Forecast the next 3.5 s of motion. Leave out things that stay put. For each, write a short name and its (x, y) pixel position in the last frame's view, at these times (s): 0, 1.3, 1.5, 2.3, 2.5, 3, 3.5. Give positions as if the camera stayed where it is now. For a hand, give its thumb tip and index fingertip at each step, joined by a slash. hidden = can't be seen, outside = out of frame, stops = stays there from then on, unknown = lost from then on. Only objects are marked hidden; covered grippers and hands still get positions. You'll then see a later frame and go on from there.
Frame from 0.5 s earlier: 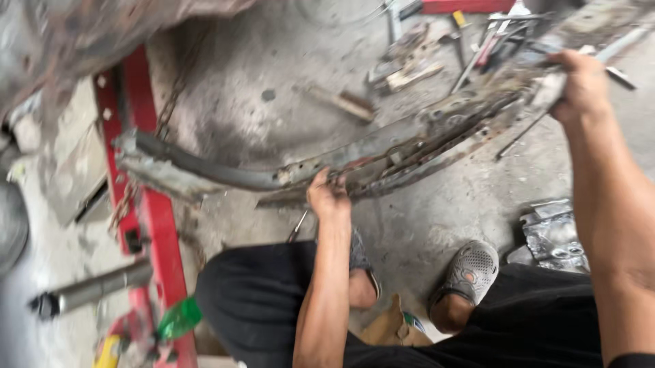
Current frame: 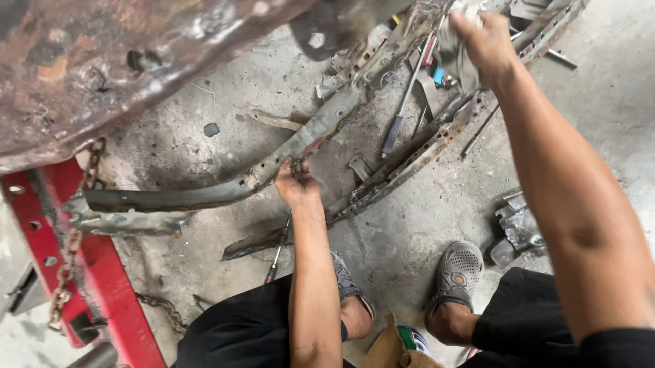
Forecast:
long curved gray metal car pillar panel: (325, 121) (357, 148) stops
crumpled white rag: (466, 26) (400, 240) (313, 258) (385, 293) (333, 309) hidden hidden
left hand: (284, 152)/(284, 152) (390, 249)/(402, 214) (303, 233)/(317, 226) (330, 290)/(365, 240) (334, 268)/(371, 232) (391, 333)/(386, 272) (389, 288)/(392, 249)
right hand: (446, 12)/(441, 20) (397, 330)/(420, 235) (373, 339)/(368, 276) (384, 345)/(388, 290) (339, 361)/(329, 327) (476, 229)/(478, 210) (436, 214)/(447, 214)

